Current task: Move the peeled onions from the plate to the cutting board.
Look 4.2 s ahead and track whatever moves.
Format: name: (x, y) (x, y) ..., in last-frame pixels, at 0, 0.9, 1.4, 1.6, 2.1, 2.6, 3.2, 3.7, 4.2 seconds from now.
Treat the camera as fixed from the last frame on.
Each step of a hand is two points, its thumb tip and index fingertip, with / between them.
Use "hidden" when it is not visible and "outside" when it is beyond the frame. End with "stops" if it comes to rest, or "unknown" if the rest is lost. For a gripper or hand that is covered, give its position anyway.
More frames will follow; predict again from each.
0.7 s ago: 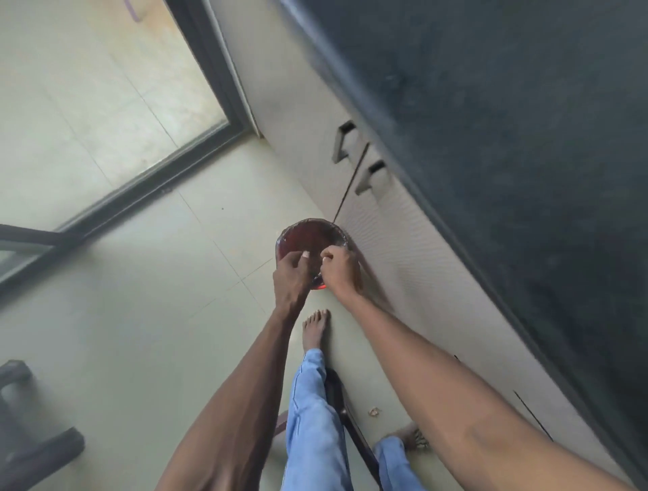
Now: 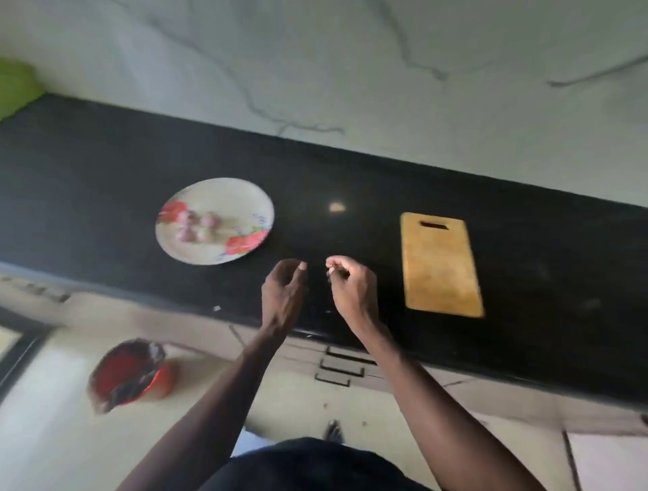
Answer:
wooden cutting board: (440, 264) (418, 266) (378, 267) (351, 263) (342, 258) stops
peeled pink onion: (186, 218) (186, 218) (186, 218) (186, 218) (186, 218) (186, 218) (193, 193) (329, 240) (333, 244)
peeled white onion: (205, 235) (205, 235) (205, 235) (205, 235) (205, 235) (212, 233) (257, 227) (354, 249) (353, 251)
left hand: (302, 264)/(306, 271) (370, 260)/(358, 252) (334, 264)/(322, 264) (306, 255)/(303, 255) (280, 249)/(282, 250) (166, 225)/(180, 209) (201, 193)/(195, 194) (329, 250)/(332, 237) (330, 251)/(330, 232)
right hand: (335, 272)/(328, 264) (439, 295)/(436, 300) (428, 277)/(436, 285) (399, 287)/(402, 293) (368, 270)/(372, 267) (208, 236)/(213, 222) (247, 238)/(252, 220) (352, 263)/(353, 246) (345, 263)/(361, 242)

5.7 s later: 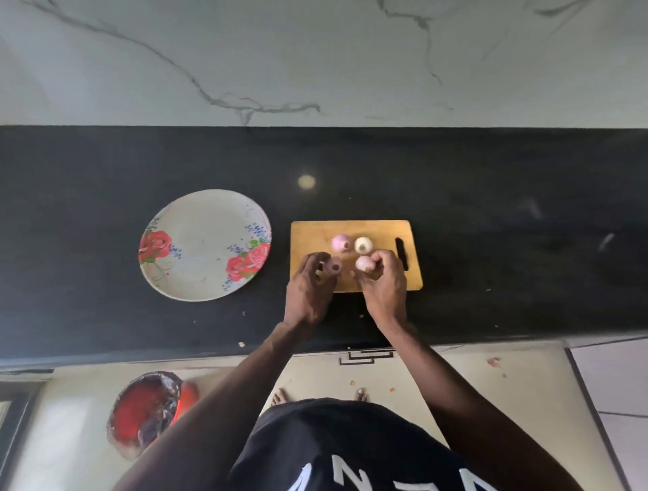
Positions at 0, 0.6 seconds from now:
peeled pink onion: (332, 266) (344, 262)

